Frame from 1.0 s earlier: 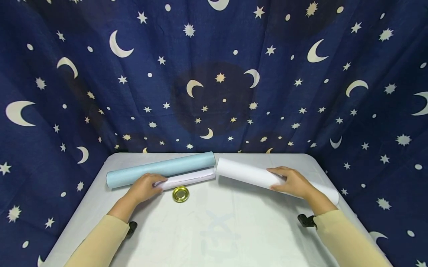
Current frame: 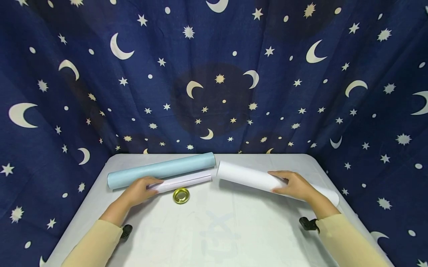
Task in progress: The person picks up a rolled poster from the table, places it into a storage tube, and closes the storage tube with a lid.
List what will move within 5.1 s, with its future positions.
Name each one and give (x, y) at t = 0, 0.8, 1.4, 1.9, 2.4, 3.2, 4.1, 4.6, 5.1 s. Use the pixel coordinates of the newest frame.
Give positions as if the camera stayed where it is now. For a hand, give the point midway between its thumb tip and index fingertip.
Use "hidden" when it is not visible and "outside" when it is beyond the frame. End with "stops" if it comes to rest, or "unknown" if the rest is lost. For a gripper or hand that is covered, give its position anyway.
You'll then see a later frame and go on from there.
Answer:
white storage tube: (276, 183) (276, 186) (274, 187) (270, 188) (269, 188) (268, 188) (266, 189) (264, 190) (261, 191)
left hand: (166, 187) (164, 184) (169, 184) (174, 186) (176, 185) (181, 183) (182, 183) (186, 185) (189, 186)
right hand: (277, 183) (277, 186) (275, 187) (272, 188) (271, 188) (269, 189) (268, 189) (266, 190) (263, 191)

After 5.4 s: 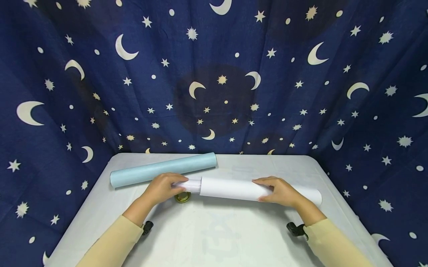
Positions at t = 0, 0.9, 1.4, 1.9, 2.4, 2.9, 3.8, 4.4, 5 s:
left hand: (193, 186) (193, 185) (186, 181) (182, 180) (181, 183) (184, 183) (187, 186) (187, 185) (194, 186)

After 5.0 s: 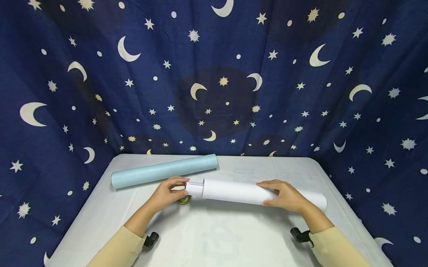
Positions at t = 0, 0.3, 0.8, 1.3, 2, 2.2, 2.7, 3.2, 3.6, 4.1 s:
left hand: (195, 187) (197, 187) (201, 187) (204, 188) (207, 189) (206, 189) (198, 190) (194, 193) stops

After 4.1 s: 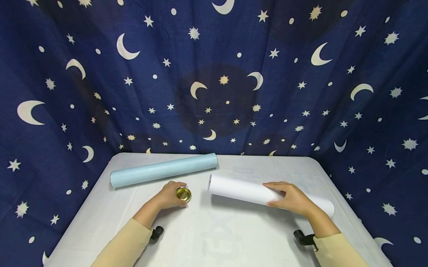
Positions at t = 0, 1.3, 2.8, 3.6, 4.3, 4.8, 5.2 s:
white storage tube: (270, 196) (271, 196) (270, 197) (266, 197) (264, 196) stops
gold metal lid: (184, 194) (185, 195) (197, 181) (204, 183) (202, 184) stops
left hand: (194, 196) (195, 198) (205, 182) (212, 183) (211, 185) stops

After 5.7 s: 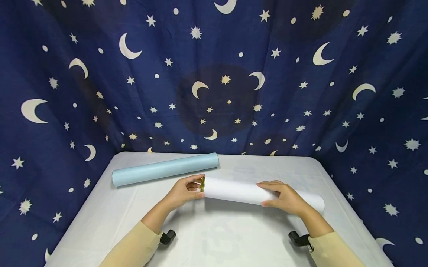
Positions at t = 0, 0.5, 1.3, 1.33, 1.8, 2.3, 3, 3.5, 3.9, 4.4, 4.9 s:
white storage tube: (263, 194) (264, 196) (264, 194) (264, 194) (264, 195) (266, 194) (275, 188) (280, 185) (280, 180) (278, 177) (276, 172)
gold metal lid: (203, 185) (202, 187) (203, 185) (203, 185) (203, 187) (203, 189) (214, 179) (219, 174) (222, 171) (222, 168) (223, 166)
left hand: (211, 185) (210, 188) (212, 186) (212, 186) (210, 187) (209, 190) (199, 188) (185, 184) (176, 185) (166, 186) (159, 187)
right hand: (267, 196) (267, 196) (269, 196) (268, 196) (267, 196) (268, 196) (277, 189) (280, 185) (281, 180) (278, 176) (277, 171)

